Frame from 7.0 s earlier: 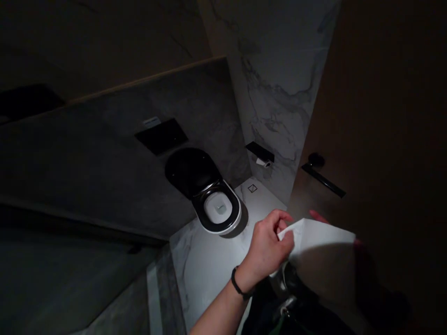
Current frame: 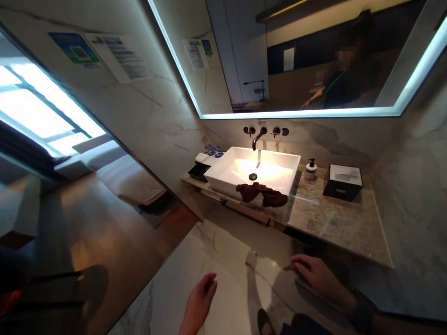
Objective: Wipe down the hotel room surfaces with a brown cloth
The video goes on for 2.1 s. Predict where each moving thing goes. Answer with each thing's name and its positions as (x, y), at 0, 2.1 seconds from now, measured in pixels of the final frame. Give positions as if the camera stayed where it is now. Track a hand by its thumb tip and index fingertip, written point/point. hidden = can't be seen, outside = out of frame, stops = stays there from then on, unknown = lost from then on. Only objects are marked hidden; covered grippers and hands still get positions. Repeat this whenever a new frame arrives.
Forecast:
brown cloth: (263, 195) (237, 147)
left hand: (219, 281)/(219, 278) (237, 140)/(240, 140)
right hand: (294, 261)/(288, 263) (287, 181)/(293, 185)

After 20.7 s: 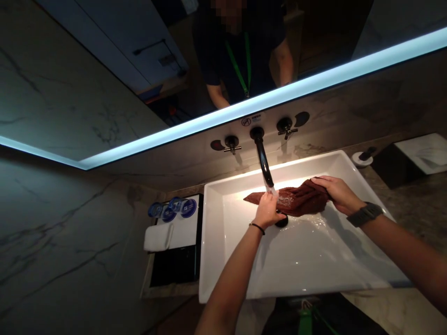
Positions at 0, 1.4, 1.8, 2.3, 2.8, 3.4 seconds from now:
brown cloth: (297, 199) (284, 198) (281, 201) (286, 212) (296, 209) (304, 208)
left hand: (286, 217)/(281, 193) (267, 187)/(267, 186) (279, 200)/(281, 194) (271, 212)/(275, 206) (237, 155)/(239, 162) (256, 181)/(267, 184)
right hand: (310, 181)/(309, 182) (293, 197)/(289, 196) (282, 187)/(274, 197) (282, 195)/(276, 205) (300, 195)/(283, 198) (308, 197)/(287, 201)

